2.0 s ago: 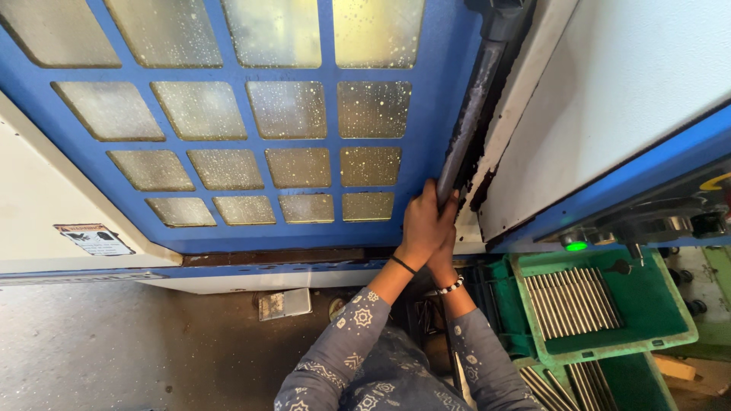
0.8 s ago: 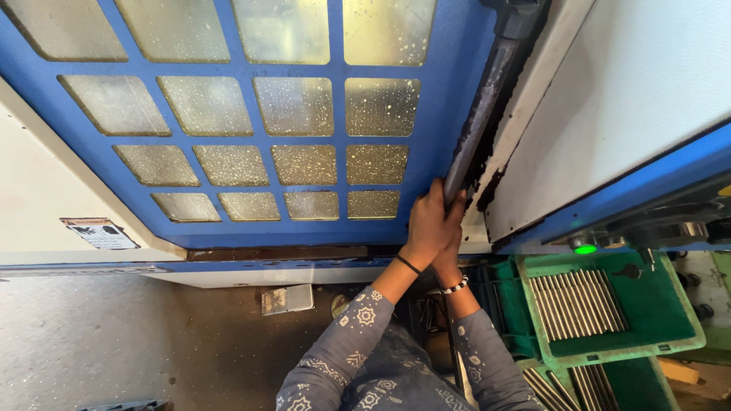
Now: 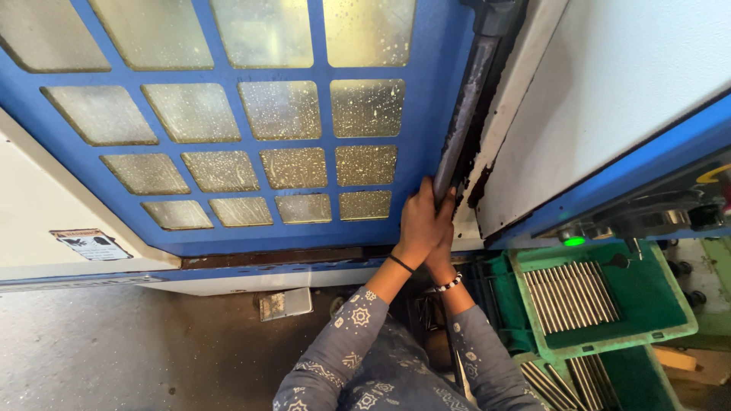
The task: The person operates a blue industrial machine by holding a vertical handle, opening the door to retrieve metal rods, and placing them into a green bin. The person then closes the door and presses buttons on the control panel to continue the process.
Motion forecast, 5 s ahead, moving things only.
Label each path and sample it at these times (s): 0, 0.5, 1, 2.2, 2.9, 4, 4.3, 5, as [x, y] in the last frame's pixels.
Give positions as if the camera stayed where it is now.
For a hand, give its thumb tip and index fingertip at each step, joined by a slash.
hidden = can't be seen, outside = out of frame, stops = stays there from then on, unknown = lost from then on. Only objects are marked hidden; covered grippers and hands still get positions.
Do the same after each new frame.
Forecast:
blue sliding machine door with windows: [250, 145] [250, 145] [250, 145] [250, 145] [250, 145] [190, 144] [190, 149] [161, 158]
dark steel rod: hidden hidden hidden hidden hidden [424, 294] [428, 280] [390, 205]
left hand: [453, 190]/[438, 192] [452, 190]/[439, 191] [455, 196]/[441, 194] [463, 205]/[453, 201] [461, 197]/[446, 213] [411, 194]/[404, 201] [408, 197]/[402, 203] [305, 200]/[301, 216]
right hand: [412, 220]/[423, 205] [411, 221]/[422, 208] [427, 222]/[430, 200] [430, 224]/[443, 201] [429, 230]/[436, 212] [449, 262]/[435, 260] [441, 248]/[427, 256] [381, 188]/[378, 201]

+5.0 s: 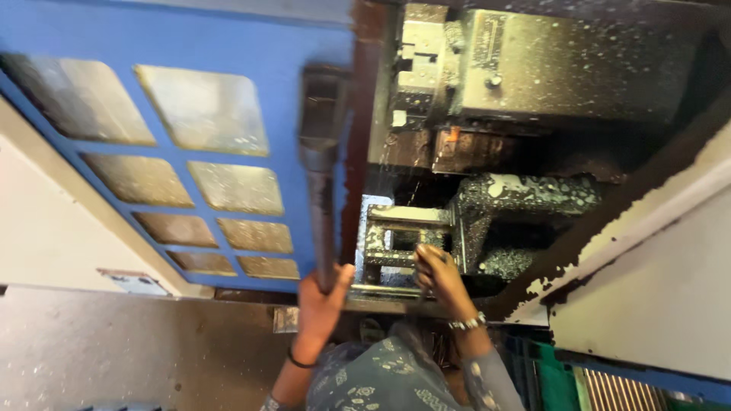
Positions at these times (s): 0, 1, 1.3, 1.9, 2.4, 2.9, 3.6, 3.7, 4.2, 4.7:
blue sliding machine door with windows: [206, 212] [181, 199] [186, 205] [185, 210] [177, 211] [168, 203] [209, 207] [227, 206] [274, 215] [350, 199]
dark steel rod: [432, 269] [342, 184] [336, 182] [311, 182] [313, 179] [312, 176] [294, 131] [294, 131] [294, 131] hidden
shiny machined steel rod: hidden [348, 191] [350, 189] [328, 196] [320, 193] [321, 198] [561, 292] [628, 329] [685, 358] [526, 361]
left hand: [350, 270]/[344, 283] [250, 255]/[245, 263] [249, 256]/[245, 264] [248, 258]/[243, 264] [243, 259]/[240, 267] [241, 255]/[236, 264] [225, 213]/[202, 219] [245, 224]/[222, 229] [302, 229]/[285, 218] [395, 250]/[385, 226]
right hand: [421, 248]/[417, 260] [377, 173]/[358, 178] [367, 167]/[350, 177] [330, 164]/[324, 175] [297, 204]/[346, 165] [301, 205]/[347, 167] [565, 295]/[559, 270] [626, 326]/[633, 300] [671, 357]/[675, 331] [507, 361]/[530, 355]

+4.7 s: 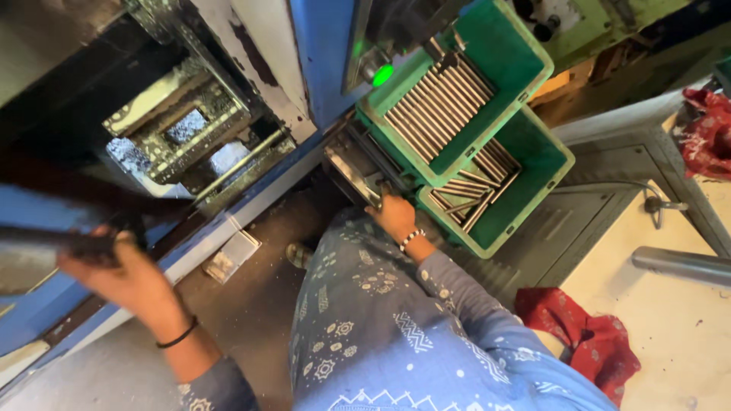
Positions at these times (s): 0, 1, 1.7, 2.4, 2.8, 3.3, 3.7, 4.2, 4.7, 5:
blue sliding machine door with windows: [34, 234] outside outside stops
shiny machined steel rod: [382, 196] [382, 189] [275, 227] [275, 256] [278, 253] [281, 244] [281, 252] [292, 250] [306, 250] [304, 256]
small slotted metal gauge block: hidden hidden [243, 236] [265, 257] [272, 254] [275, 243] [274, 251] [291, 248] [297, 242] [302, 246]
left hand: [126, 244]/[75, 239] [261, 170]/[225, 134] [222, 226]/[241, 227] [248, 229]/[263, 247] [257, 224]/[269, 246] [255, 215]/[276, 230] [256, 220]/[274, 239] [279, 221]/[290, 240] [286, 211]/[291, 237] [295, 213]/[293, 238]
right hand: [366, 210]/[382, 188] [367, 198]/[373, 197] [274, 232]/[273, 227] [273, 261]/[272, 251] [279, 266]/[282, 249] [285, 248]/[281, 236] [285, 260]/[285, 246] [292, 271]/[299, 251] [296, 270]/[310, 257] [293, 274]/[304, 265]

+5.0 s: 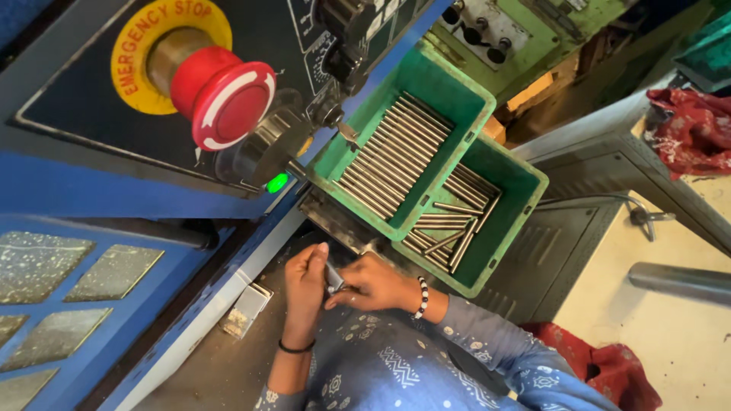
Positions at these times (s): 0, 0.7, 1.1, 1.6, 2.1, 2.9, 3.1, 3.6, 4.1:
shiny machined steel rod: [338, 287] [360, 265] [364, 264] [364, 263] [403, 295] [379, 255] [380, 261] [359, 286] [392, 123]
small slotted metal gauge block: [332, 277] [361, 251] [364, 250] [363, 252] [353, 248] [370, 253] [376, 263] [359, 271] [291, 283]
left hand: [322, 246]/[323, 270] [360, 219]/[357, 244] [363, 222]/[364, 244] [359, 220]/[359, 246] [357, 217]/[361, 233] [363, 222]/[372, 245] [371, 230]/[369, 252] [348, 237]/[353, 256] [281, 255]/[289, 274]
right hand: [331, 306]/[339, 296] [352, 278]/[354, 277] [359, 280]/[361, 277] [365, 275]/[367, 269] [376, 279]/[398, 286] [381, 263]/[382, 262] [380, 269]/[383, 264] [349, 303]/[360, 295] [382, 137]/[383, 140]

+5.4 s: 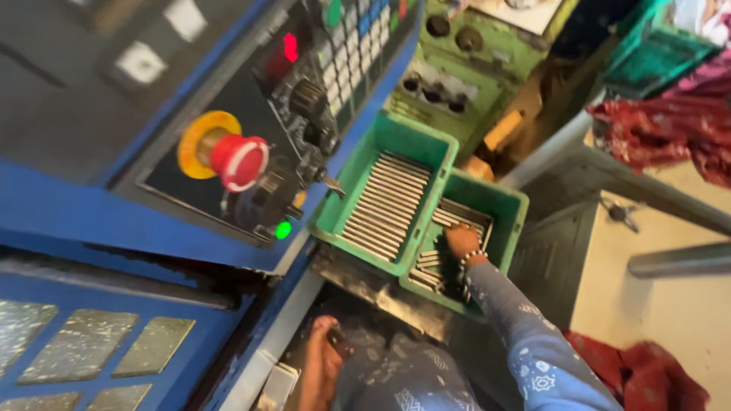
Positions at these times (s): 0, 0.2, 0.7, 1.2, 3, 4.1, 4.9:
dark steel rod: [459, 226] [460, 229] [433, 271] [349, 342] [285, 327] [302, 314] [297, 318]
small slotted metal gauge block: [336, 336] [333, 344] [358, 351] [314, 378] hidden hidden hidden
left hand: [324, 325]/[331, 322] [335, 336]/[331, 321] [357, 333]/[354, 326] [327, 365]/[332, 350] [311, 346]/[317, 333] [323, 332]/[331, 318] [321, 340]/[330, 327]
right hand: [448, 236]/[445, 232] [452, 235]/[450, 228] [439, 240]/[434, 249] [364, 322]/[347, 319] outside unknown

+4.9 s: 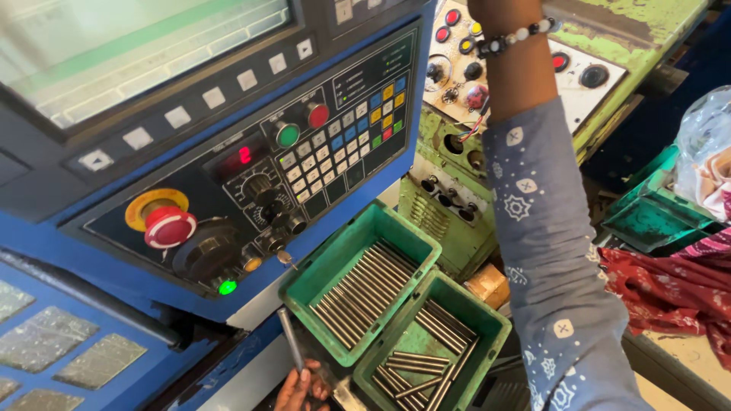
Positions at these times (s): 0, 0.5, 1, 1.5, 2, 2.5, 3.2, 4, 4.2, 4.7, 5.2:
dark steel rod: [291, 341] [325, 339] [323, 354] [313, 343] [309, 342] [311, 340] [275, 384] [223, 327] [224, 327] [219, 326] hidden
small slotted metal gauge block: hidden hidden hidden hidden hidden hidden outside outside outside [147, 357] [141, 296]
left hand: [306, 371]/[317, 363] [336, 369]/[348, 364] [339, 381]/[350, 372] [326, 371]/[337, 366] [321, 370]/[333, 363] [324, 367]/[336, 362] outside/[285, 410] outside outside [151, 357]/[130, 347] [194, 287]/[143, 278]

